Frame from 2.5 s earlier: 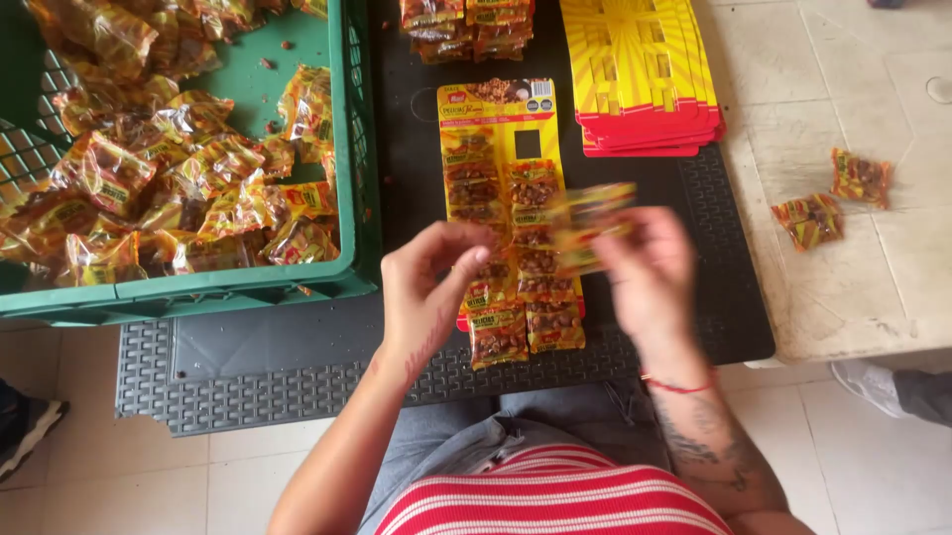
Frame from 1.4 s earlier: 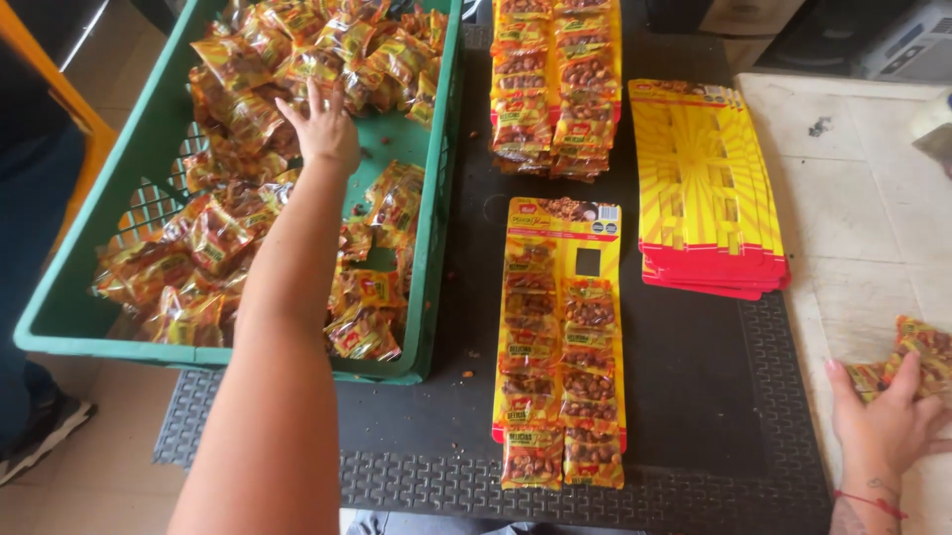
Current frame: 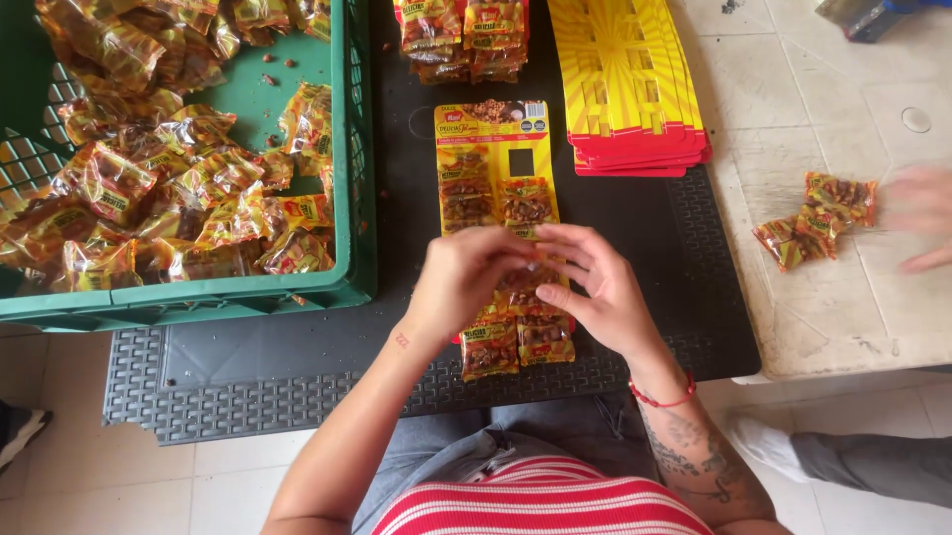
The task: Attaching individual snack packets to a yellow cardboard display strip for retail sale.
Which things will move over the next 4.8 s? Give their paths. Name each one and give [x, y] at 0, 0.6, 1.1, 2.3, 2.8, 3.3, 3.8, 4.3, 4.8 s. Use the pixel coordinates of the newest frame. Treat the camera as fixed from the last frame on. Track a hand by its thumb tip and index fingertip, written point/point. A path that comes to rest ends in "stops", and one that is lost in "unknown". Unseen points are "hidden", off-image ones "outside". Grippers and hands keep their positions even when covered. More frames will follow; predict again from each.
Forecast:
yellow display card filled with snack packets: [501, 226] [501, 226] [501, 226] [511, 264] outside outside outside stops
stack of empty yellow display cards: [628, 77] [628, 77] [628, 77] [628, 77] [628, 77] [628, 77] [627, 97] [592, 243] [595, 236]
orange peanut snack packet: [522, 273] [564, 238] [516, 195] [547, 190] [510, 5] outside hidden hidden hidden
left hand: [529, 259]/[532, 250] [532, 245]/[526, 189] [542, 318]/[531, 252] [506, 338]/[434, 261] [484, 334]/[447, 266] [497, 330]/[479, 273] [498, 333]/[489, 284] [554, 365]/[546, 289] [554, 371]/[552, 298]
right hand: [530, 293]/[542, 230] [579, 208]/[582, 205] [519, 169]/[522, 165] [556, 265]/[591, 206] outside outside [581, 77]/[611, 43] [591, 165]/[626, 136] [610, 125]/[637, 97]

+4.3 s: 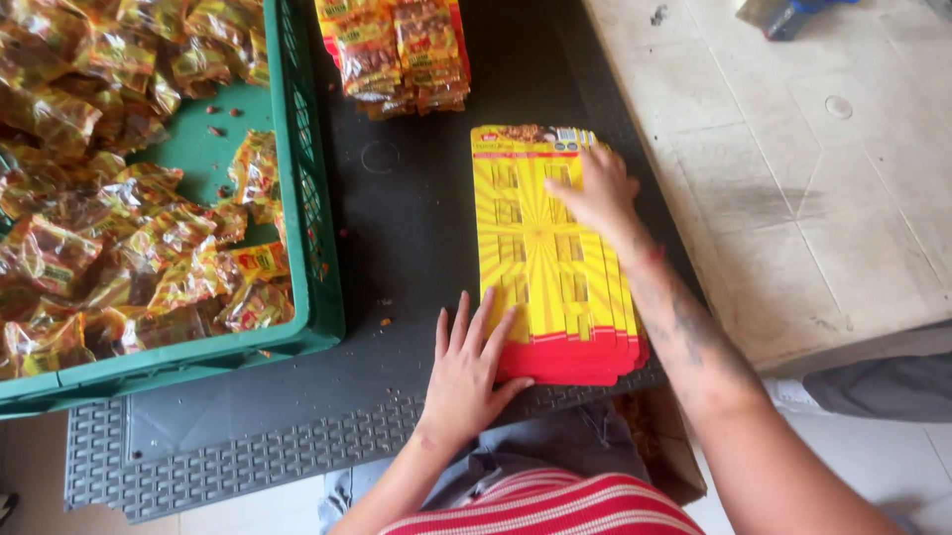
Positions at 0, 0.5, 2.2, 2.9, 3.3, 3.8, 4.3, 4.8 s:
stack of empty yellow display cards: [555, 256] [551, 253] [554, 261] [565, 95] [519, 98] stops
yellow display card with square cutouts: [538, 250] [539, 246] hidden [456, 321] [469, 251] [459, 252] stops
orange peanut snack packet: hidden hidden hidden hidden hidden [125, 185] [193, 114] [459, 334]
right hand: [547, 180]/[577, 149] [558, 142]/[580, 113] [539, 349]/[544, 261] [546, 189]/[519, 146] [458, 301]/[446, 236] [484, 250]/[483, 218] [489, 279]/[483, 264] [456, 344]/[454, 331]

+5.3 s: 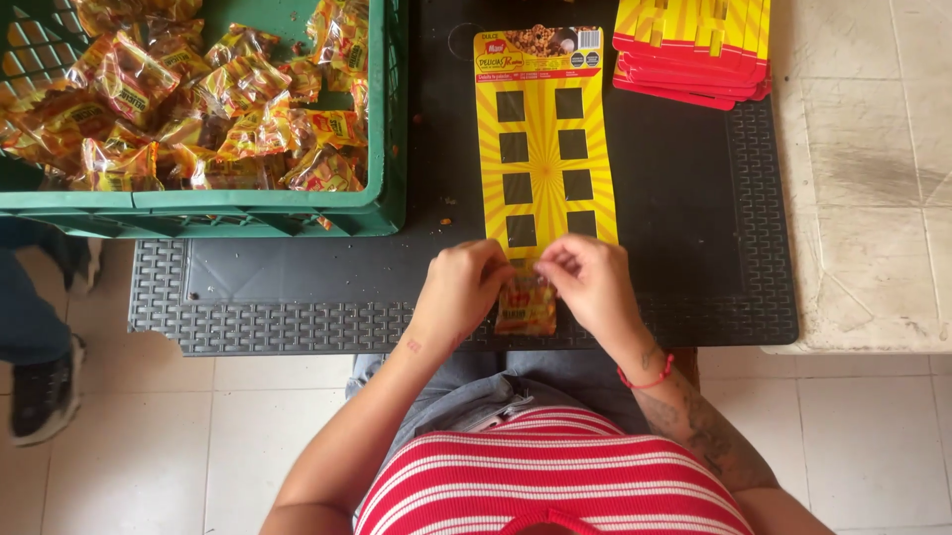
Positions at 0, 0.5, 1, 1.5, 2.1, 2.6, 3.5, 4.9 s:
orange peanut snack packet: [525, 302] [505, 282] [517, 290] stops
orange peanut snack packet: hidden hidden hidden outside [544, 225] [521, 280] [502, 244] [514, 236]
left hand: [509, 271]/[500, 272] [469, 236]/[459, 235] [241, 27]/[202, 30] outside [523, 248]/[504, 251] [518, 259]/[514, 256] [406, 99]/[402, 117] [217, 49]/outside
right hand: [539, 267]/[539, 264] [488, 307]/[489, 260] [488, 323]/[500, 255] [523, 280]/[530, 245] [585, 207]/[583, 221] [544, 254]/[547, 225] [479, 277]/[485, 214] [533, 202]/[533, 182]

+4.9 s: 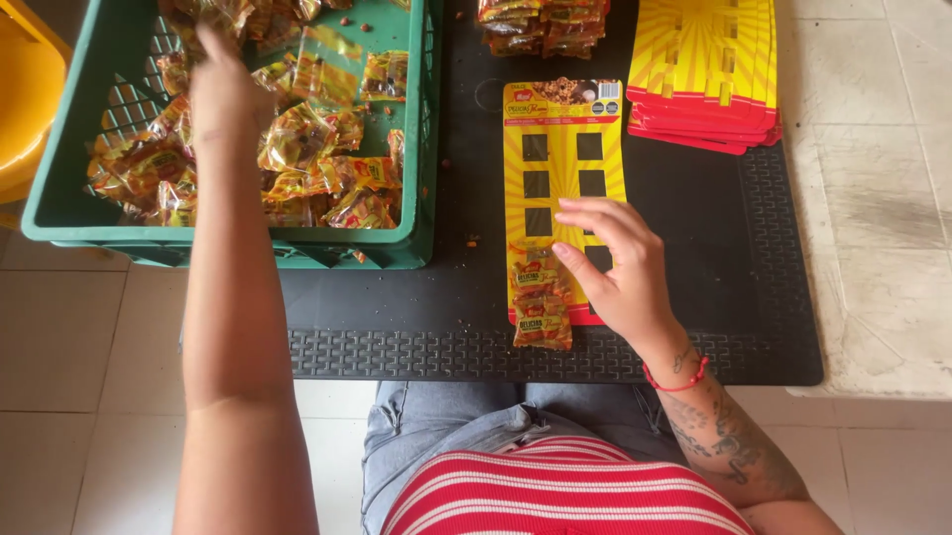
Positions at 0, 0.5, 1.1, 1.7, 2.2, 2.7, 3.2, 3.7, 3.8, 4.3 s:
orange peanut snack packet: hidden [330, 64] [558, 236] [545, 264] [537, 227] [530, 230] stops
orange peanut snack packet: hidden hidden hidden hidden hidden hidden outside [490, 88] [525, 208] [548, 233]
left hand: [279, 107]/[212, 43] [298, 88]/[316, 68] [551, 258]/[514, 214] [538, 247]/[534, 250] [517, 205]/[508, 204] [399, 71]/[398, 75] [393, 3]/[395, 14] [436, 115]/[438, 120] [483, 197]/[493, 202] [547, 243]/[524, 210]
right hand: [555, 242]/[556, 224] [569, 235]/[555, 234] [571, 204]/[575, 202] [557, 246]/[557, 237] [563, 205]/[567, 190] [523, 263]/[524, 210] [603, 241]/[600, 224] [564, 207]/[555, 168] [551, 205]/[546, 160] [575, 245]/[580, 213]

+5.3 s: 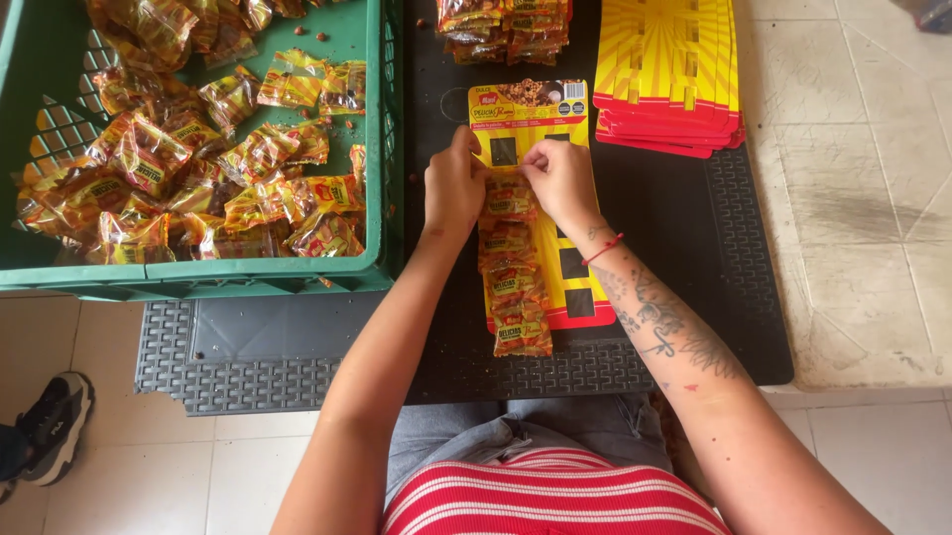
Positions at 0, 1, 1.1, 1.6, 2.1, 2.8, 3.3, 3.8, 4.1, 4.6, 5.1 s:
orange peanut snack packet: hidden outside outside [429, 157] [512, 262] [497, 155] [490, 162] [500, 167] stops
orange peanut snack packet: hidden hidden hidden hidden hidden hidden hidden [157, 118] [303, 200] [555, 324] [585, 356]
left hand: [482, 173]/[476, 153] [319, 11]/outside outside [395, 110]/[395, 73] [511, 230]/[498, 204] [473, 145]/[468, 131] [255, 211]/[257, 180] [167, 147]/[150, 124] [296, 205]/[309, 194] [555, 336]/[536, 303] [573, 326]/[566, 329]
right hand: [526, 167]/[524, 165] [480, 252]/[484, 186] [481, 250]/[485, 183] [495, 214]/[499, 153] [519, 252]/[522, 229] [510, 135]/[512, 121] [473, 243]/[462, 185] [536, 285]/[531, 267] [561, 286]/[506, 300] [576, 300]/[577, 291] [596, 322]/[600, 318]

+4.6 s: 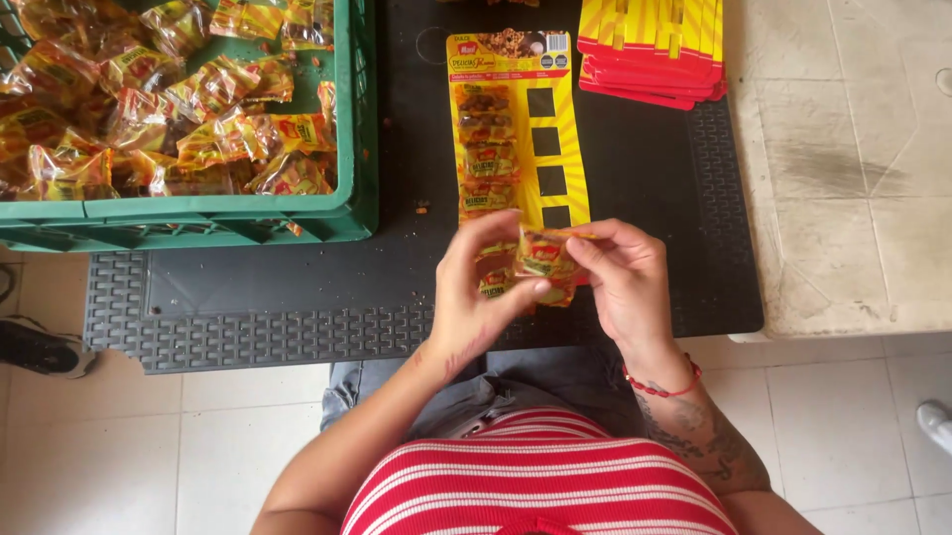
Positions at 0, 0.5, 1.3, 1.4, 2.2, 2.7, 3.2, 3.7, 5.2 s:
orange peanut snack packet: [547, 259] [573, 299] [561, 273] [562, 273] [572, 281] stops
orange peanut snack packet: hidden hidden [314, 17] [314, 17] [503, 178] [561, 271] [557, 237] [551, 232] [563, 256]
orange peanut snack packet: hidden hidden hidden hidden hidden hidden hidden [174, 23] [557, 202]
left hand: [545, 276]/[526, 244] [559, 274]/[552, 277] [313, 48]/[317, 19] [294, 50]/[328, 25] [508, 201]/[485, 152] [550, 250]/[549, 250] [533, 190]/[537, 183] [234, 93]/[210, 40] [532, 171]/[536, 175]
right hand: [563, 245]/[565, 236] [582, 271]/[586, 267] [537, 294]/[543, 245] [537, 294]/[543, 246] [550, 252]/[561, 196] [569, 247]/[570, 247] [556, 218]/[554, 206] [532, 254]/[535, 205] [566, 171]/[566, 165]

